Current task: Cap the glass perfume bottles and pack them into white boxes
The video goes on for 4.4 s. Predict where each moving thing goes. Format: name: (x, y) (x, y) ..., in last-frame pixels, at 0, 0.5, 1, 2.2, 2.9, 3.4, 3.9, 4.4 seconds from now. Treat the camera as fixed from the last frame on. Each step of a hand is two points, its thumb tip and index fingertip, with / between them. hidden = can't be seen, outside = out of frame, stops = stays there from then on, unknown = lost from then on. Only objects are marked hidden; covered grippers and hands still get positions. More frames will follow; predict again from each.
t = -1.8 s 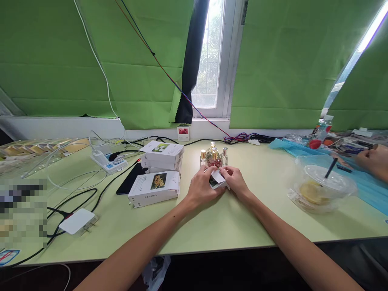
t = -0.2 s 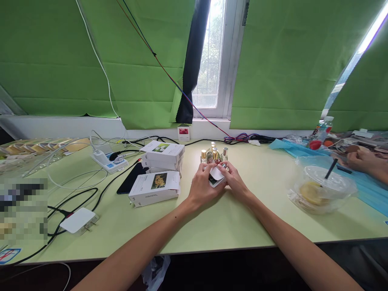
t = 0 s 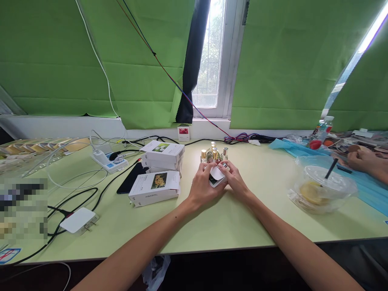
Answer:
left hand: (225, 182)/(220, 165) (226, 182)/(218, 164) (224, 181)/(214, 160) stops
right hand: (219, 165)/(218, 167) (219, 167)/(217, 164) (218, 166)/(217, 164) (222, 166)/(218, 155) (221, 167)/(217, 160) (220, 169)/(218, 162) (219, 171)/(221, 166) (218, 172)/(219, 167)

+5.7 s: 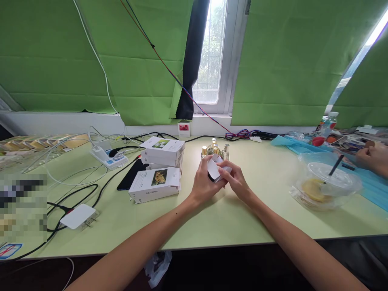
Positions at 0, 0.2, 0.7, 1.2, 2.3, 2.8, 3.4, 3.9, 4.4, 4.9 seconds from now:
white perfume box: (217, 171) (217, 170) (216, 170) (216, 169) (216, 170) (215, 171) (215, 172) (215, 176) (215, 177) (215, 179)
left hand: (225, 178)/(214, 158) (225, 177)/(213, 158) (228, 174)/(212, 157) (228, 174)/(212, 157) (229, 174)/(213, 156) (226, 175)/(216, 159) (225, 176)/(216, 161) (227, 181)/(216, 161) (228, 179)/(219, 159) (211, 163)/(208, 149)
right hand: (217, 169)/(217, 171) (219, 168)/(215, 166) (227, 158)/(216, 161) (228, 157)/(220, 157) (225, 160)/(213, 165) (220, 163)/(220, 160) (219, 164)/(216, 163) (220, 168)/(216, 164) stops

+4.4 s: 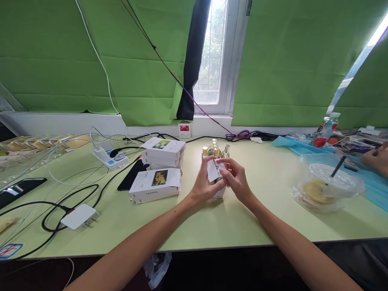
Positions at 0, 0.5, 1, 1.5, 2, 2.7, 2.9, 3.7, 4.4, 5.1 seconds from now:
left hand: (229, 179)/(220, 160) (212, 163)/(209, 150) (211, 162)/(212, 151) (215, 163)/(217, 155) (220, 166)/(223, 158) stops

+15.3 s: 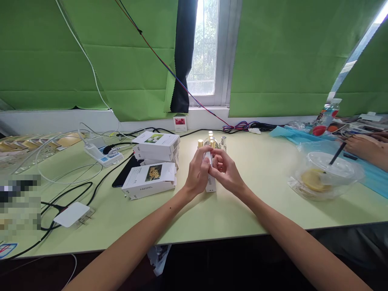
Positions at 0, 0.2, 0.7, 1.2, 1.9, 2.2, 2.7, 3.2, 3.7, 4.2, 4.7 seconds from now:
right hand: (207, 167)/(208, 156) (207, 166)/(209, 159) (210, 166)/(211, 158) (210, 164)/(213, 157) (217, 152)/(216, 154) (220, 149)/(215, 157) (218, 150)/(218, 166) stops

